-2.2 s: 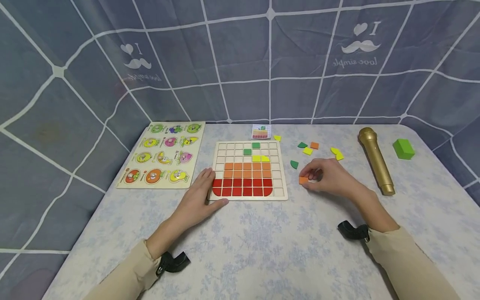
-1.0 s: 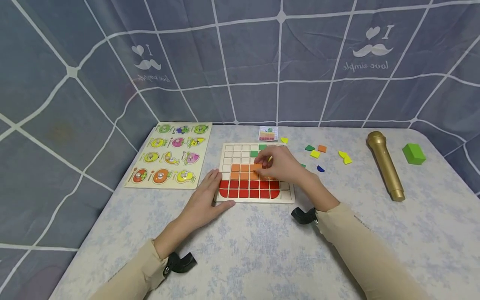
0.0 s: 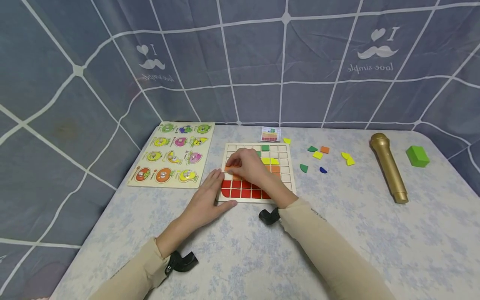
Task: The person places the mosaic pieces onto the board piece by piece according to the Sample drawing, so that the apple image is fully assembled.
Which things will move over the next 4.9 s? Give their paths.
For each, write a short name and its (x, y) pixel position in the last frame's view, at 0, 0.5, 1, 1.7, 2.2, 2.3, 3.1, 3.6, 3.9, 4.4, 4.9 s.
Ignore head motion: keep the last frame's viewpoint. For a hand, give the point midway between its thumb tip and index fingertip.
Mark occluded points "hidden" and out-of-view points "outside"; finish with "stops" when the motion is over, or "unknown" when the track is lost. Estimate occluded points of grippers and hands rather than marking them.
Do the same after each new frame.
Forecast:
orange square tile: (325, 150) (325, 150) (325, 150) (325, 150) (324, 151) (325, 152) (324, 146) (299, 148) (284, 154) (267, 166) (252, 170)
right hand: (224, 169) (238, 162) (279, 148) (323, 142) (323, 150) (323, 150) (323, 144) (299, 145) (282, 152) (264, 162) (249, 166)

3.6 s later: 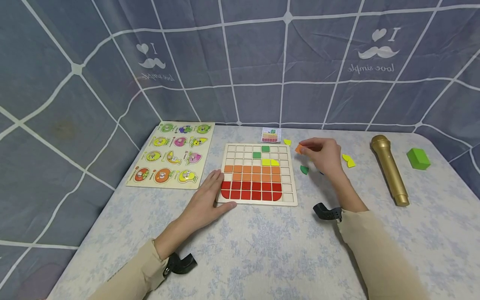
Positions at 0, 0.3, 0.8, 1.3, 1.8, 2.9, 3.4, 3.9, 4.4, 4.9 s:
orange square tile: (300, 149) (284, 155) (267, 166) (252, 171) (229, 174) stops
right hand: (300, 146) (283, 153) (265, 163) (249, 167) (227, 171) (234, 171) (275, 162) (297, 168) (298, 171) (297, 166)

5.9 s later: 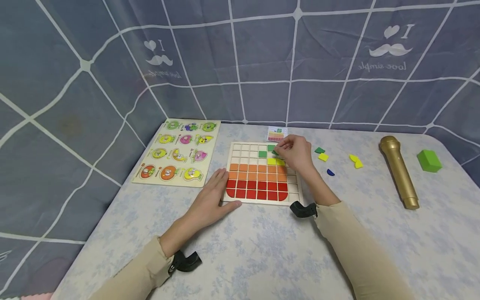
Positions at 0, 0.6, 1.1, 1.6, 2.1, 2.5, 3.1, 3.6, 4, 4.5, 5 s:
green quarter-circle tile: (276, 152) (265, 148) stops
right hand: (276, 147) (265, 143) (262, 144) (264, 149) (261, 151) (262, 152) (262, 150) (280, 144) (310, 143) (316, 149) (311, 147)

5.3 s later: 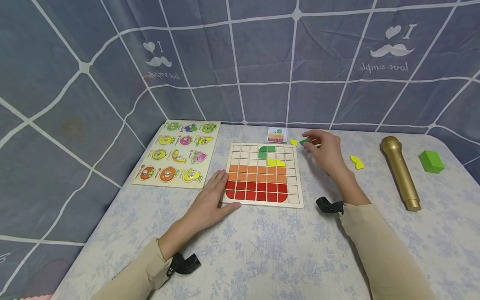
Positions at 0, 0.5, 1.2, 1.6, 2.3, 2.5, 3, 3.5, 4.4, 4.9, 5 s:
green quarter-circle tile: (304, 142) (281, 153) (271, 155) stops
yellow square tile: (293, 142) (293, 142) (293, 142) (293, 142) (293, 142) (295, 142) (297, 143) (302, 148) (268, 158) (263, 162) (262, 162)
right hand: (302, 140) (280, 150) (272, 156) (270, 157) (298, 144) (296, 142) (294, 144) (299, 150) (268, 155) (262, 159) (262, 159)

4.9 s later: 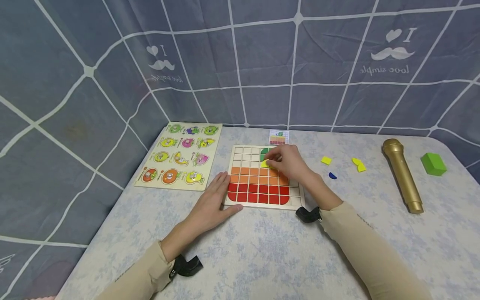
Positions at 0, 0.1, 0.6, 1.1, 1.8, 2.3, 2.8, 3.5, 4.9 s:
yellow square tile: (326, 160) (326, 160) (326, 160) (326, 160) (326, 160) (324, 159) (312, 158) (266, 161) (245, 163)
right hand: (263, 161) (263, 161) (264, 164) (283, 156) (320, 154) (321, 161) (307, 159) (261, 161) (256, 159)

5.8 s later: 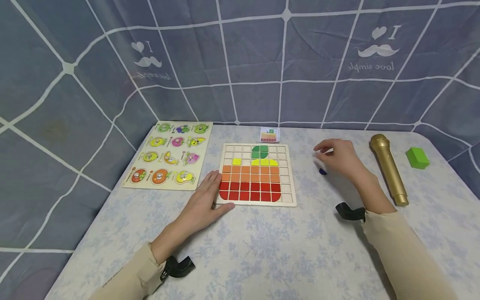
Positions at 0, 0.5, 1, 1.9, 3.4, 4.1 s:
yellow quarter-circle tile: (349, 162) (349, 161) (349, 160) (327, 168) (237, 157) (229, 161)
right hand: (314, 152) (344, 156) (347, 160) (323, 164) (235, 153) (227, 156)

